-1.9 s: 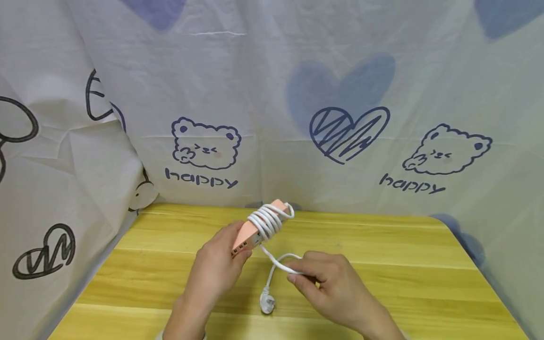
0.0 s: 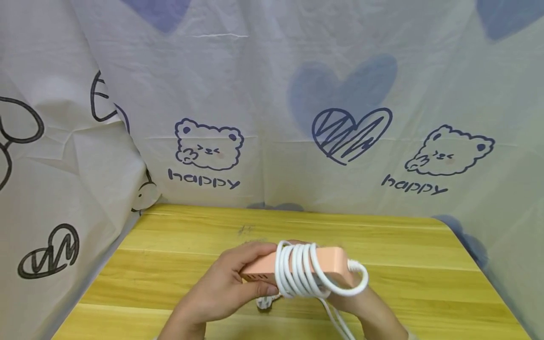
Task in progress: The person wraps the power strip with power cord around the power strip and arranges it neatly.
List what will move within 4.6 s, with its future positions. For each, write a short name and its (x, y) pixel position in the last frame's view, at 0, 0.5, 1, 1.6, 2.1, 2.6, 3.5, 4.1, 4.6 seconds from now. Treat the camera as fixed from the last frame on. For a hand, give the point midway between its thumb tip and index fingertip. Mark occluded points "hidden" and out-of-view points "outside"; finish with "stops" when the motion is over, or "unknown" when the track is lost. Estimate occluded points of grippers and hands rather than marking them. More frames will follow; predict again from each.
pink power strip with white cord: (298, 267) (278, 219) (243, 201) (244, 204) (254, 212) (274, 239) (298, 290) (306, 296) (298, 250)
left hand: (280, 263) (266, 230) (238, 215) (237, 216) (245, 223) (260, 243) (280, 280) (286, 285) (280, 252)

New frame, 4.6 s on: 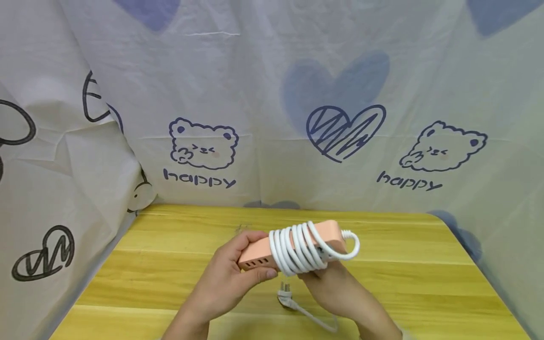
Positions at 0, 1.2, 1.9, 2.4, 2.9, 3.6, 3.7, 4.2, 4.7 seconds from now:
pink power strip with white cord: (293, 248) (243, 205) (275, 275) (292, 298) (284, 240) (274, 228) (273, 230) (283, 285) (298, 310)
left hand: (274, 251) (233, 218) (262, 267) (273, 280) (264, 239) (258, 231) (259, 234) (272, 274) (281, 292)
right hand: (291, 260) (279, 266) (290, 266) (292, 256) (280, 266) (278, 270) (279, 272) (285, 264) (287, 256)

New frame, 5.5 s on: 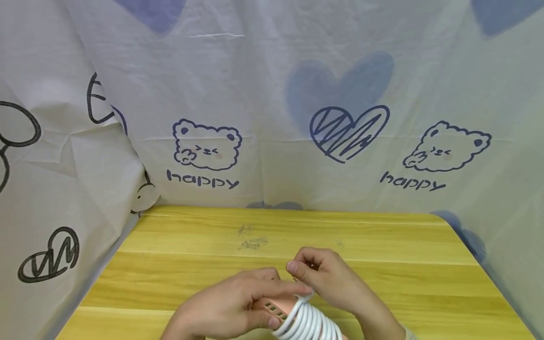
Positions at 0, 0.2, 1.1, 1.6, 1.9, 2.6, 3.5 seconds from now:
pink power strip with white cord: (303, 322) (300, 322) (283, 244) (296, 272) (304, 290) (293, 289) (290, 289)
left hand: (294, 302) (292, 304) (264, 233) (278, 265) (287, 287) (277, 293) (273, 292)
right hand: (288, 265) (286, 263) (304, 232) (308, 236) (302, 246) (294, 257) (294, 259)

